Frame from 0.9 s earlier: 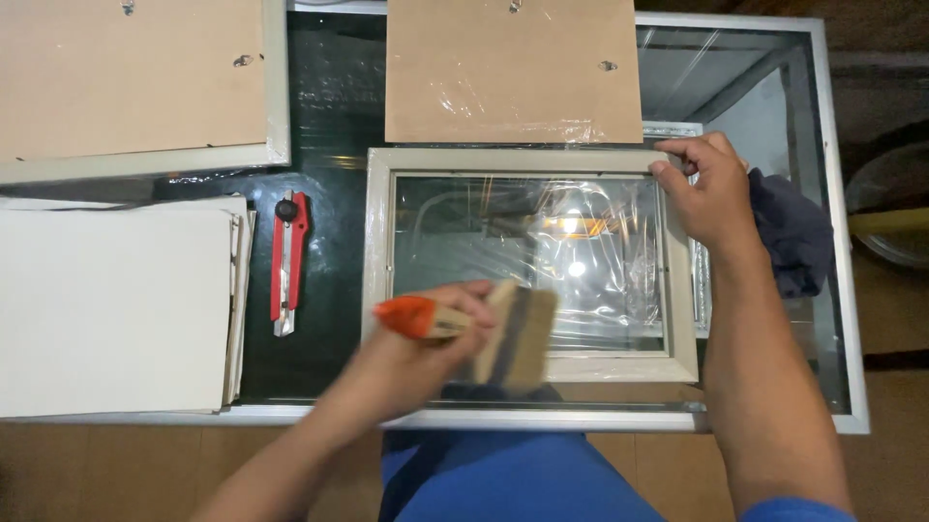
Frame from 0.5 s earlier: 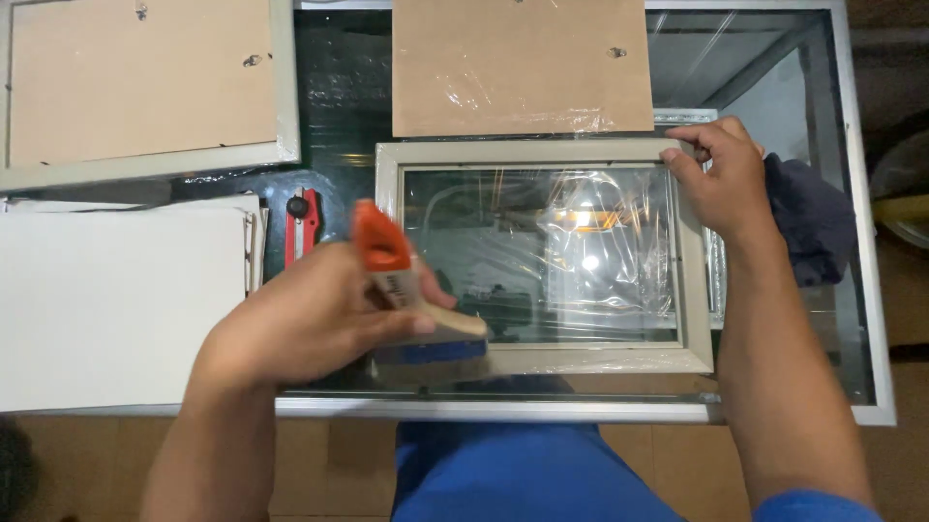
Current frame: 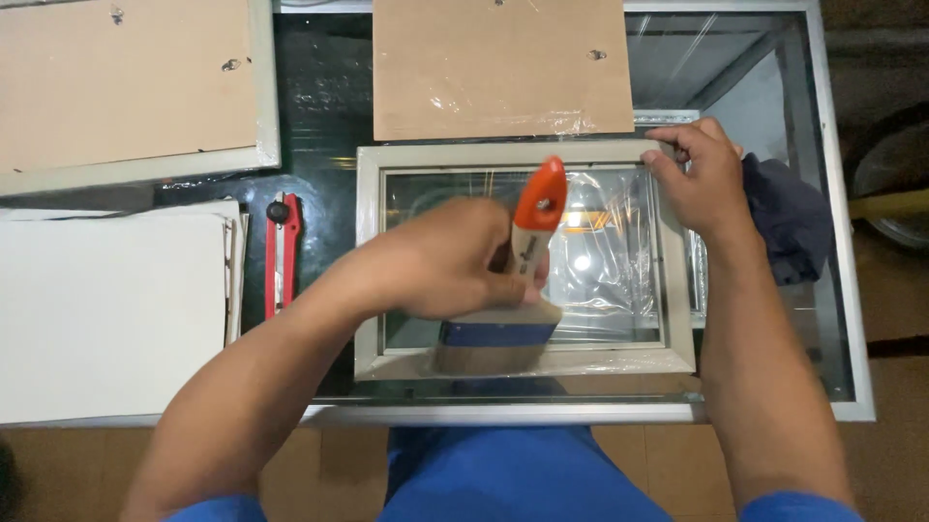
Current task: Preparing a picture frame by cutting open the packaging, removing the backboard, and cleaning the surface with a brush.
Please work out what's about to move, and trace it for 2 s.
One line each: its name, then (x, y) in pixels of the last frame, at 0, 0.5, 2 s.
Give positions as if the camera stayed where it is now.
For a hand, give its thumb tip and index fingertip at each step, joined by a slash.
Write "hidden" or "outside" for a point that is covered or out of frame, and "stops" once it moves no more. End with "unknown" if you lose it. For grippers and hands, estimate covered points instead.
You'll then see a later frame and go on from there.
wide paintbrush with orange-tipped wooden handle: (520, 283) (618, 272) (268, 146)
left hand: (521, 280)/(521, 263) (623, 275)/(617, 254) (311, 151)/(266, 104)
right hand: (648, 159)/(651, 138) (672, 141)/(649, 139) (669, 134)/(675, 105)

